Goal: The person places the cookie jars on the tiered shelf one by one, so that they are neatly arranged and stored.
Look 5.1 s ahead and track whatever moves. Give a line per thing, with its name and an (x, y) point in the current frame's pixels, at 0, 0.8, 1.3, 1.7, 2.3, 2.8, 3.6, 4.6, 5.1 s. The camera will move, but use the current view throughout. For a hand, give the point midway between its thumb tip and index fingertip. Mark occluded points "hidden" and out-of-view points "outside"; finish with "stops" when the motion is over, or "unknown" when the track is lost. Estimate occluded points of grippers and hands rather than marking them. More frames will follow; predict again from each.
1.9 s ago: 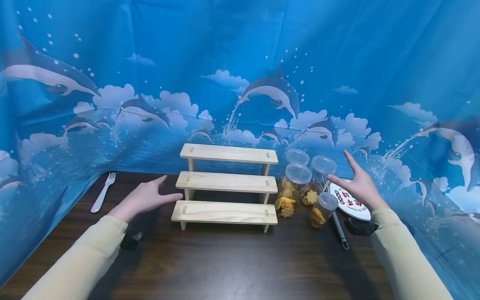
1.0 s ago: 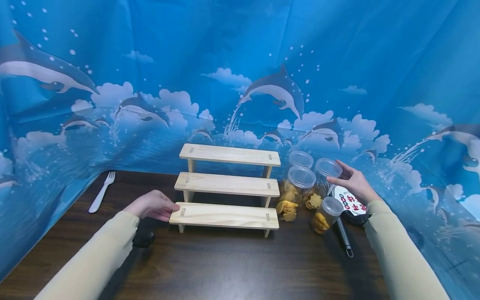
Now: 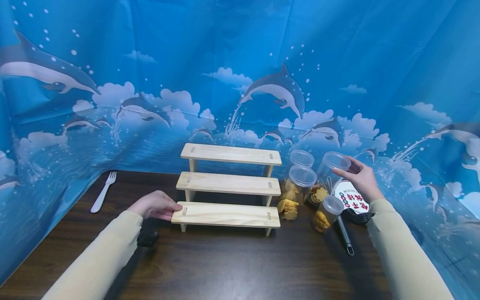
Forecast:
tall clear jar with flower-shaped cookies: (327, 178) (342, 158) (342, 140) (326, 131) (288, 121) (252, 123) (218, 124) stops
right hand: (337, 162) (357, 137) (356, 119) (339, 106) (296, 95) (257, 97) (219, 98) (240, 103) (271, 108)

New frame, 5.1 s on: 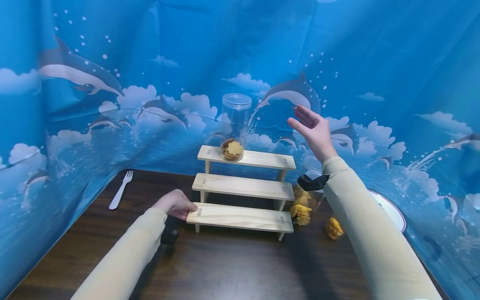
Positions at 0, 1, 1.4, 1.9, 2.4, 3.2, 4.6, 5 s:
tall clear jar with swirl cookies: (310, 176) (310, 176) (310, 176) (310, 176) (310, 177) (312, 178) (330, 154) (330, 143)
right hand: (289, 113) (328, 147) (331, 162) (323, 163) (318, 165) (319, 165) (341, 135) (341, 121)

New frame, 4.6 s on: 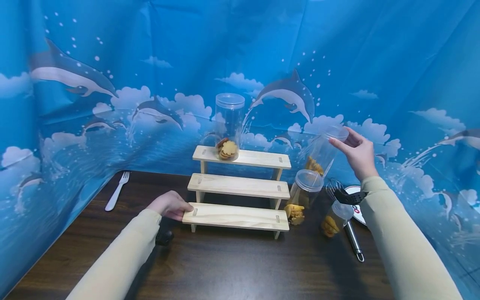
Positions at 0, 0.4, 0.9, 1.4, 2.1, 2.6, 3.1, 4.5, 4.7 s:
tall clear jar with swirl cookies: (324, 152) (322, 142) (302, 132) (279, 130) (275, 132) stops
right hand: (335, 133) (334, 120) (312, 107) (286, 105) (281, 108) (280, 108) (285, 109) (309, 159) (308, 164)

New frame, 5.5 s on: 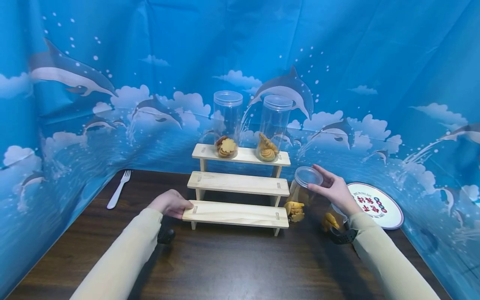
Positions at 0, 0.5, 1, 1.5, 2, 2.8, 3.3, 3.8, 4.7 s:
tall clear jar with yellow cookies: (301, 194) (301, 194) (304, 195) (309, 190) (316, 180) (308, 168) (289, 166) (269, 164) (237, 161)
right hand: (306, 174) (306, 176) (309, 176) (317, 169) (325, 158) (318, 146) (297, 143) (276, 140) (240, 137)

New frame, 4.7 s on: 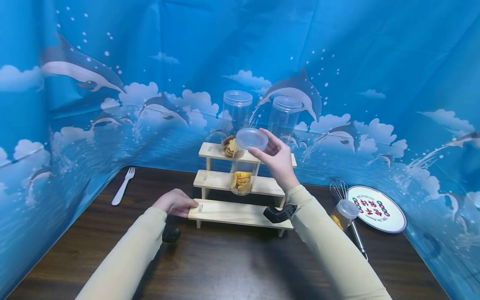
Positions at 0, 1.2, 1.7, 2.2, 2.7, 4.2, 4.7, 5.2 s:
tall clear jar with yellow cookies: (246, 162) (233, 156) stops
right hand: (250, 137) (237, 130) (251, 138) (276, 151) (304, 164) (346, 205) stops

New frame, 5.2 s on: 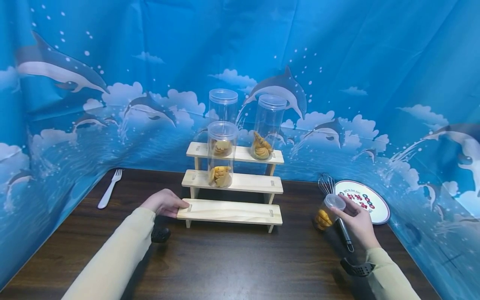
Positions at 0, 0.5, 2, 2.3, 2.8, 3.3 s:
small clear cookie jar: (329, 212) (329, 206) (284, 180) (275, 176) (262, 170) (258, 169)
right hand: (331, 201) (330, 195) (287, 166) (277, 161) (265, 157) (261, 155)

